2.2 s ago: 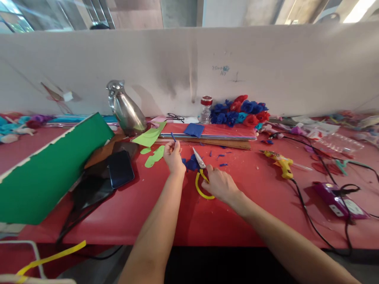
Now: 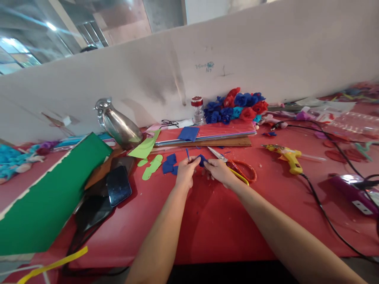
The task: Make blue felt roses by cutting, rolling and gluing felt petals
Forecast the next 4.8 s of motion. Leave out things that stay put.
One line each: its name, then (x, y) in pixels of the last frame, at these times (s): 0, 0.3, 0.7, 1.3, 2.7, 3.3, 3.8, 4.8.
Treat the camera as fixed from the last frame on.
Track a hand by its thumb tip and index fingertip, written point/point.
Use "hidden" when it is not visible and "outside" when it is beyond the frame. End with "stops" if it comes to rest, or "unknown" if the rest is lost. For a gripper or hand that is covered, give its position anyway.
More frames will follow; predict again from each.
yellow hot glue gun: (290, 157) (290, 157) (290, 157) (290, 157) (290, 155) (257, 190) (245, 198) (245, 198)
thin rolled blue felt rose core: (188, 155) (186, 155) (182, 156) (187, 157) (207, 166) (211, 166) stops
blue felt petal: (202, 160) (202, 160) (205, 157) (202, 162) (216, 185) stops
left hand: (203, 157)/(199, 159) (202, 157)/(197, 161) (199, 155)/(194, 157) (202, 158)/(201, 157) (215, 180)/(214, 180) (214, 182)/(213, 183) (214, 184)/(213, 182) (215, 187)/(214, 183)
right hand: (202, 163)/(205, 171) (205, 160)/(201, 163) (207, 157)/(206, 158) (202, 160)/(203, 160) (278, 170)/(281, 163) (253, 202)/(252, 203) (241, 208)/(239, 206) (241, 205)/(239, 203)

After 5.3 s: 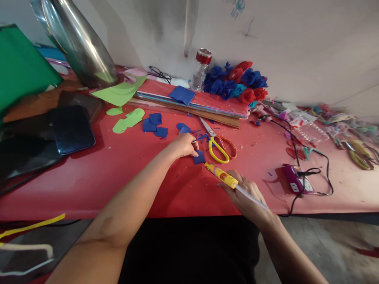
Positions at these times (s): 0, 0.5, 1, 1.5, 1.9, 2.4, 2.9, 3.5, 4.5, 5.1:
yellow hot glue gun: (224, 177) (220, 179) (281, 146) (273, 136) (263, 139) (263, 142) stops
thin rolled blue felt rose core: (200, 138) (201, 138) (199, 139) (198, 138) (199, 138) (197, 133) (199, 120) (210, 124) stops
blue felt petal: (199, 158) (199, 158) (199, 158) (199, 158) (199, 158) (199, 158) (214, 129) (218, 123) (213, 126) (212, 126)
left hand: (196, 157)/(198, 153) (196, 156)/(197, 153) (196, 155)/(197, 152) (195, 153)/(195, 151) (197, 152)/(195, 150) (199, 147)/(197, 144) (198, 125)/(202, 130) (210, 130)/(205, 135) (215, 135)/(206, 133) (214, 134)/(204, 135)
right hand: (222, 181)/(225, 182) (228, 183)/(228, 184) (270, 145)/(263, 152) (264, 133)/(263, 138) (257, 134)/(257, 142) (209, 143)/(204, 139) (218, 126)/(213, 130) (226, 120)/(221, 126) (224, 121)/(217, 130) (221, 123)/(215, 129)

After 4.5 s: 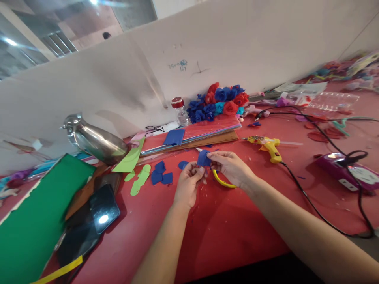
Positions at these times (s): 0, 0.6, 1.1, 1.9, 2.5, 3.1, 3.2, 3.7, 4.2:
right hand: (207, 155)/(208, 162) (206, 156)/(207, 161) (207, 156)/(206, 161) (206, 159)/(207, 161) (203, 162)/(204, 162) stops

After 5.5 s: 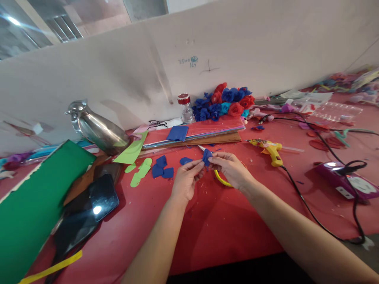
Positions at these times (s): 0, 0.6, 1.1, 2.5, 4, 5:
thin rolled blue felt rose core: (206, 159) (206, 158) (207, 158) (209, 160) (209, 159) (195, 158)
blue felt petal: (207, 157) (207, 158) (208, 157) (211, 158) (210, 158) (195, 158)
right hand: (207, 160)/(210, 163) (207, 160)/(211, 163) (208, 158)/(211, 162) (208, 159)/(210, 163) (208, 162)/(209, 163) (202, 167)/(203, 164)

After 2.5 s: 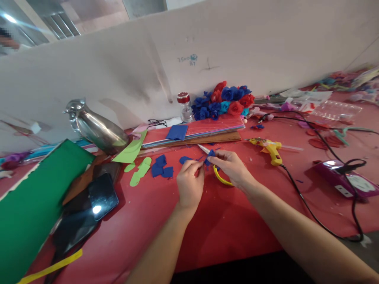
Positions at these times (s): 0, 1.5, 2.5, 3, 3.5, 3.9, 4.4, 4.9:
thin rolled blue felt rose core: (209, 159) (209, 158) (195, 157) (188, 155) (188, 159) (190, 160) (195, 161) (197, 161)
blue felt petal: (210, 157) (210, 157) (195, 157) hidden hidden hidden hidden hidden
left hand: (202, 165)/(206, 165) (211, 167)/(208, 166) (200, 162)/(197, 160) (196, 159)/(190, 161) (199, 161)/(192, 161) (199, 162)/(194, 162) (203, 164)/(199, 165) (204, 164)/(199, 166)
right hand: (207, 158)/(209, 162) (208, 161)/(209, 162) (202, 167)/(202, 164) (204, 165)/(201, 168) (206, 165)/(200, 169) (209, 168)/(200, 171) (209, 169)/(200, 173) (206, 170)/(198, 173)

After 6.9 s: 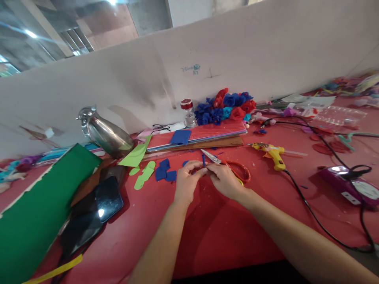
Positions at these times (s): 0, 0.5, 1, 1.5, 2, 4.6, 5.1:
thin rolled blue felt rose core: (204, 160) (200, 162) (197, 161) (203, 164) (204, 185) (196, 186) (195, 188)
left hand: (208, 170)/(206, 166) (204, 168)/(201, 170) (204, 169)/(201, 172) (207, 170)/(205, 168) (205, 192)/(204, 189) (200, 191)/(200, 190) (198, 192)/(199, 190)
right hand: (211, 175)/(203, 177) (206, 176)/(201, 180) (205, 173)/(201, 177) (210, 171)/(204, 175) (207, 192)/(203, 197) unknown

